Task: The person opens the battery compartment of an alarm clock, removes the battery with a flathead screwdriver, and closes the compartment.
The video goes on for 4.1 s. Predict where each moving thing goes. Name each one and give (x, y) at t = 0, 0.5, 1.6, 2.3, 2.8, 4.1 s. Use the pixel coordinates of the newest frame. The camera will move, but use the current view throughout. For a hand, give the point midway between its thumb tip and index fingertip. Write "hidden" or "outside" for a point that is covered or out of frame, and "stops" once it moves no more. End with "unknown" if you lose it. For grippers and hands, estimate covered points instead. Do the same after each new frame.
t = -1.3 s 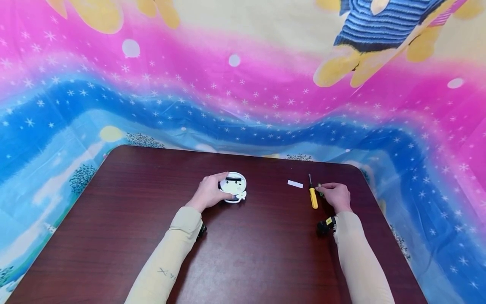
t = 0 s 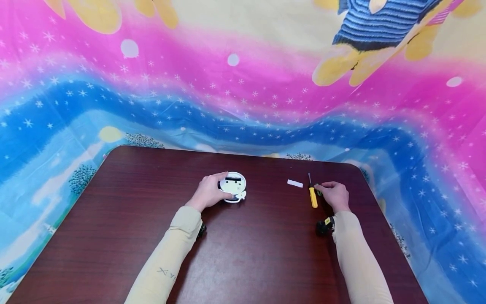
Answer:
right hand: (322, 186) (323, 184) (313, 170) (304, 174) (300, 179) (296, 185)

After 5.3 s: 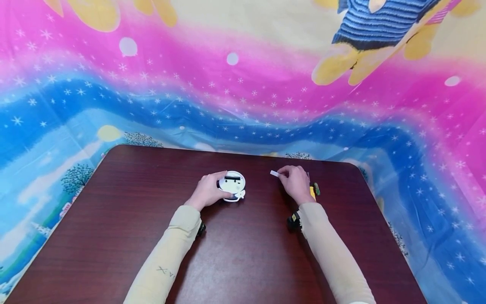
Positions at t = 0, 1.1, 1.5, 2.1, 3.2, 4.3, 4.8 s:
white battery cover: (276, 174) (258, 168) (251, 167) (241, 168) (231, 176) stops
right hand: (281, 174) (263, 166) (256, 166) (246, 167) (236, 176) stops

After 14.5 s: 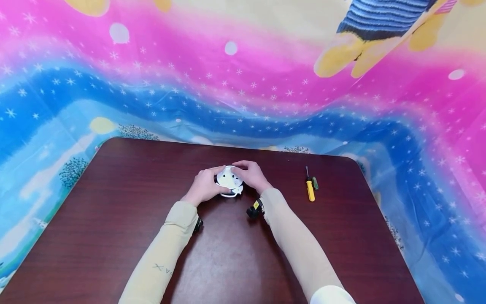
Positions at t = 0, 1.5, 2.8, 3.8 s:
light blue alarm clock: (229, 181) (230, 181) (236, 177) (241, 172)
right hand: (234, 167) (236, 185) (242, 177) (247, 169)

